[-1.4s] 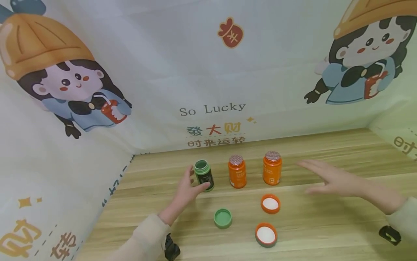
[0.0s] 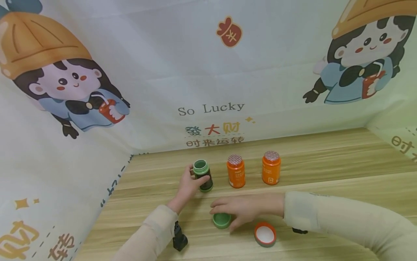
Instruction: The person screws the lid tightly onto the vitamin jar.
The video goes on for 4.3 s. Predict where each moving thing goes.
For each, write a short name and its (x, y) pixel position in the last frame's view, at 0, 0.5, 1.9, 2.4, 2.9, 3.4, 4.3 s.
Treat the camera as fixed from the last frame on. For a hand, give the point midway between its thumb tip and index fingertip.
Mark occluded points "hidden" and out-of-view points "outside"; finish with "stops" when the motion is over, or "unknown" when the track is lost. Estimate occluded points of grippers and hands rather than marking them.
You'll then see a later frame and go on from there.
green jar with dark label: (203, 176) (204, 177) (219, 201) (221, 197) (221, 197) (222, 194) (228, 195)
green lid: (222, 219) (222, 221) (242, 185) (238, 184) (237, 184) (234, 178) (225, 182)
left hand: (198, 168) (198, 169) (213, 190) (216, 188) (217, 190) (217, 187) (224, 185)
right hand: (215, 214) (214, 215) (232, 182) (230, 181) (227, 179) (221, 174) (214, 180)

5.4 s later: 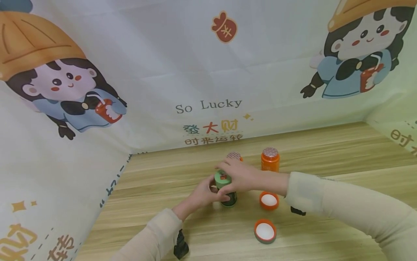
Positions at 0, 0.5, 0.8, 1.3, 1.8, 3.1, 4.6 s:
right hand: (211, 177) (220, 175) stops

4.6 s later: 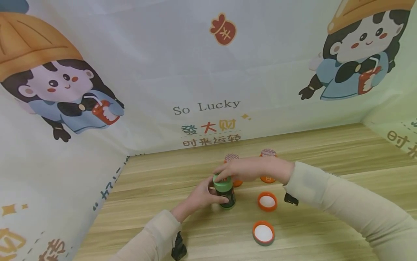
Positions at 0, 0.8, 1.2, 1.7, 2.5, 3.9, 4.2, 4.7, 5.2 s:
green jar with dark label: (225, 194) (225, 194) (226, 194) (225, 194) (225, 194) (225, 194) (221, 189) (201, 181) (193, 182)
green lid: (222, 182) (221, 183) (221, 182) (222, 181) (222, 182) (221, 181) (217, 176) (198, 169) (189, 170)
left hand: (221, 184) (222, 184) (222, 185) (221, 185) (221, 185) (222, 185) (216, 179) (198, 173) (189, 173)
right hand: (217, 179) (215, 180) (216, 180) (212, 174) (215, 178) (216, 177) (221, 169) (253, 188) (259, 194)

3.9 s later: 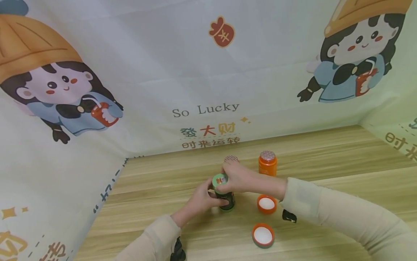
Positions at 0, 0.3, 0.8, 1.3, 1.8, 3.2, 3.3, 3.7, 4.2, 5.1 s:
green jar with dark label: (224, 196) (220, 191) (201, 183) (192, 184) stops
green lid: (220, 182) (217, 178) (197, 171) (188, 172) stops
orange vitamin jar: (231, 160) (231, 160) (231, 160) (231, 160) (231, 160) (231, 160) (234, 171) (235, 171) (233, 171) (235, 181)
left hand: (221, 186) (215, 180) (197, 174) (188, 175) (187, 170) (223, 165) (224, 166) (225, 168) (227, 171) (227, 178)
right hand: (215, 179) (220, 170) (252, 189) (258, 196) (258, 197) stops

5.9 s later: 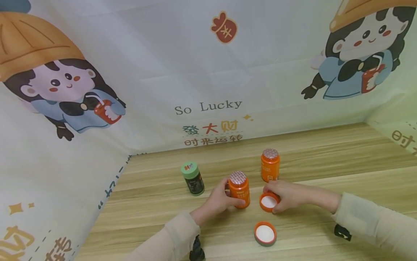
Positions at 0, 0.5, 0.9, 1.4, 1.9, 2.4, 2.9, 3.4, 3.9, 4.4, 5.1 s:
orange lid with white liner: (269, 202) (265, 189) (258, 177) (254, 172) (240, 173) (237, 177) (237, 177) (235, 176) (237, 176) stops
right hand: (260, 198) (257, 186) (250, 176) (243, 168) (230, 172) (229, 176) (227, 175) (226, 175) (225, 168) (231, 174) (227, 177)

